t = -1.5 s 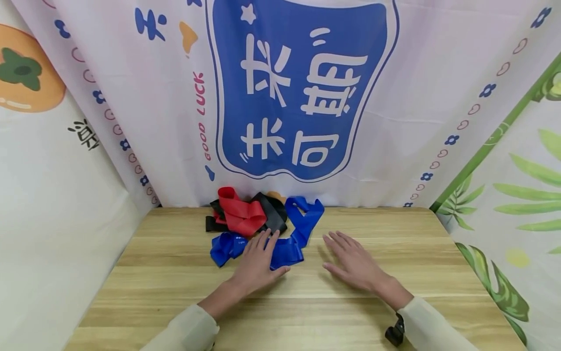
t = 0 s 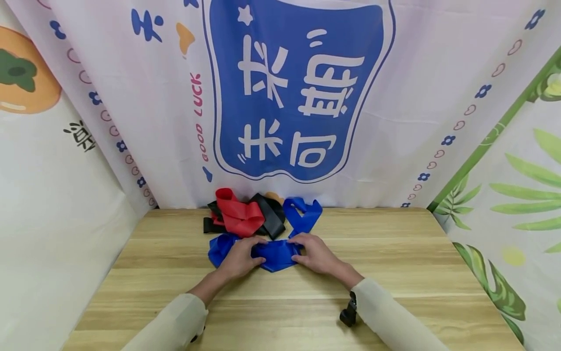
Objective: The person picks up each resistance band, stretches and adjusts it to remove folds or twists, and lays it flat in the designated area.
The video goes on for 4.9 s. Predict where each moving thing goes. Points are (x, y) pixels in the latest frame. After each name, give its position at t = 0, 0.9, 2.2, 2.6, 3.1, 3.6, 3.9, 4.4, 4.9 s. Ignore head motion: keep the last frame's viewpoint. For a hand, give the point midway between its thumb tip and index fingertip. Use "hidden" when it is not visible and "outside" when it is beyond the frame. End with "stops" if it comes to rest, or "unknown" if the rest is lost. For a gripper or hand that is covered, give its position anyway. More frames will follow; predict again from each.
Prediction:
blue resistance band: (277, 254) (278, 256) (280, 248) (283, 241) (288, 236) (292, 231) (294, 228) (296, 226) (298, 221)
left hand: (260, 251) (257, 248) (264, 249) (264, 251) (266, 246) (269, 246) (270, 247) (270, 241) (272, 241)
right hand: (281, 249) (286, 252) (292, 233) (294, 228) (297, 218) (297, 209) (299, 204) (299, 202) (300, 198)

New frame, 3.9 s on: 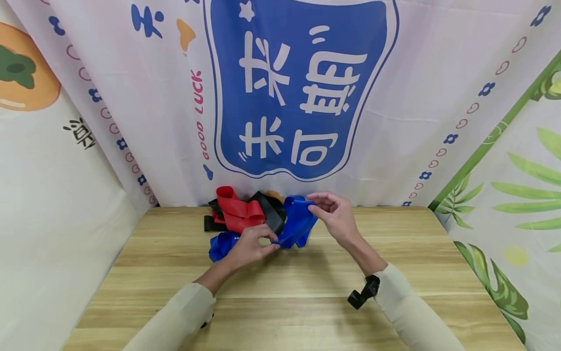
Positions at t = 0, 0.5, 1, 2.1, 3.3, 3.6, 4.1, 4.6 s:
blue resistance band: (295, 227) (298, 225) (299, 220) (304, 215) (312, 224) stops
left hand: (271, 245) (271, 240) (273, 239) (290, 249) (269, 235) (265, 231) (263, 227) (269, 229)
right hand: (301, 203) (300, 201) (301, 196) (309, 186) (336, 184) (339, 186) (343, 188) (343, 194)

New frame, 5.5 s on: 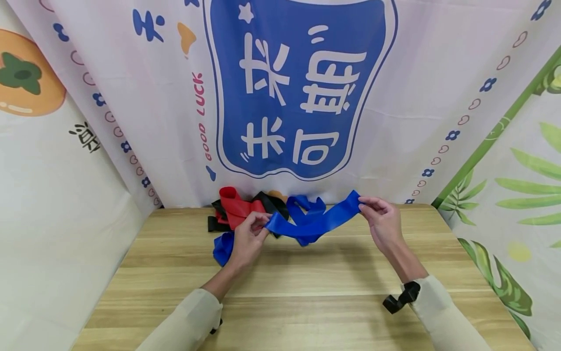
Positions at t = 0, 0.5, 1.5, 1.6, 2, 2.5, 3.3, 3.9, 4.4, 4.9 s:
blue resistance band: (314, 227) (317, 229) (323, 228) (325, 228) (328, 230) (328, 230) (328, 234) (328, 237) (330, 239) (334, 244)
left hand: (263, 224) (263, 226) (267, 221) (268, 221) (272, 227) (272, 226) (271, 225) (273, 224) (273, 222) (279, 219)
right hand: (351, 201) (354, 207) (364, 219) (366, 221) (369, 227) (368, 231) (368, 232) (366, 235) (370, 243) (372, 252)

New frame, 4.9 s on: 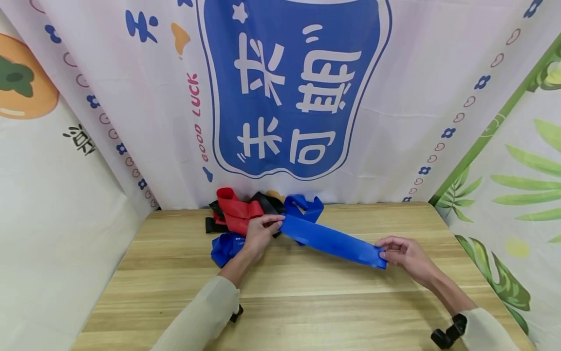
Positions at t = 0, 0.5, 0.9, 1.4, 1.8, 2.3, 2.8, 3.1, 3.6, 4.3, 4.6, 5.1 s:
blue resistance band: (332, 243) (338, 252) (350, 259) (354, 265) (363, 273) (368, 278) (369, 280) (373, 281) (371, 280) (366, 286) (376, 299) (376, 299)
left hand: (276, 219) (288, 215) (303, 215) (327, 216) (340, 219) (348, 224) (355, 229) (357, 233) (357, 236) (357, 234) (353, 230) (343, 225)
right hand: (369, 251) (370, 271) (375, 287) (384, 309) (388, 318) (394, 323) (400, 326) (402, 328) (400, 331) (399, 317) (392, 299) (373, 266)

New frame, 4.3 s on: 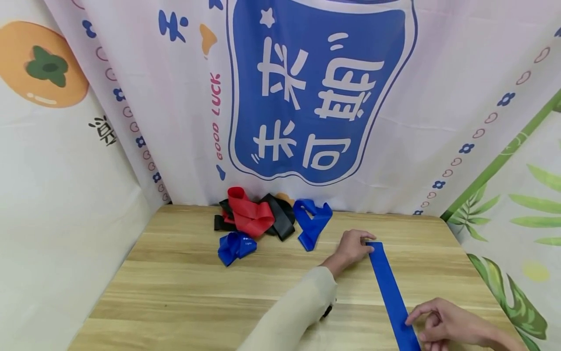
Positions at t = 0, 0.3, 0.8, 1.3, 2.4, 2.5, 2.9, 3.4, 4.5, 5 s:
blue resistance band: (391, 293) (403, 307) stops
left hand: (366, 243) (362, 239) (353, 232) (340, 231) (304, 236) (303, 237) (302, 238) (301, 237) (300, 244) (297, 248)
right hand: (406, 330) (399, 311) (381, 276) (366, 256) (341, 230) (338, 229) (329, 222) (325, 213) (316, 216) (314, 217)

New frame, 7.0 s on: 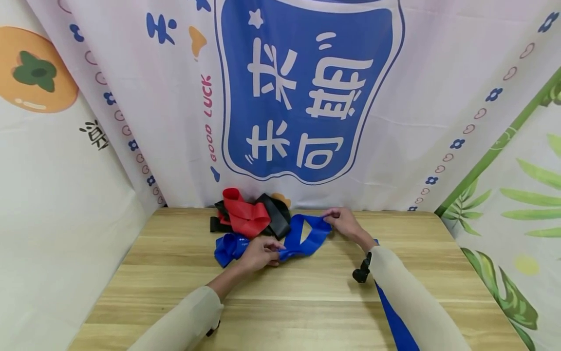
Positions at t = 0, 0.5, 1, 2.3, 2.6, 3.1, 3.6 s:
left hand: (275, 253) (268, 253) (265, 255) (261, 247) stops
right hand: (316, 218) (325, 217) (333, 216) (343, 221) (345, 224) (343, 222) (347, 226)

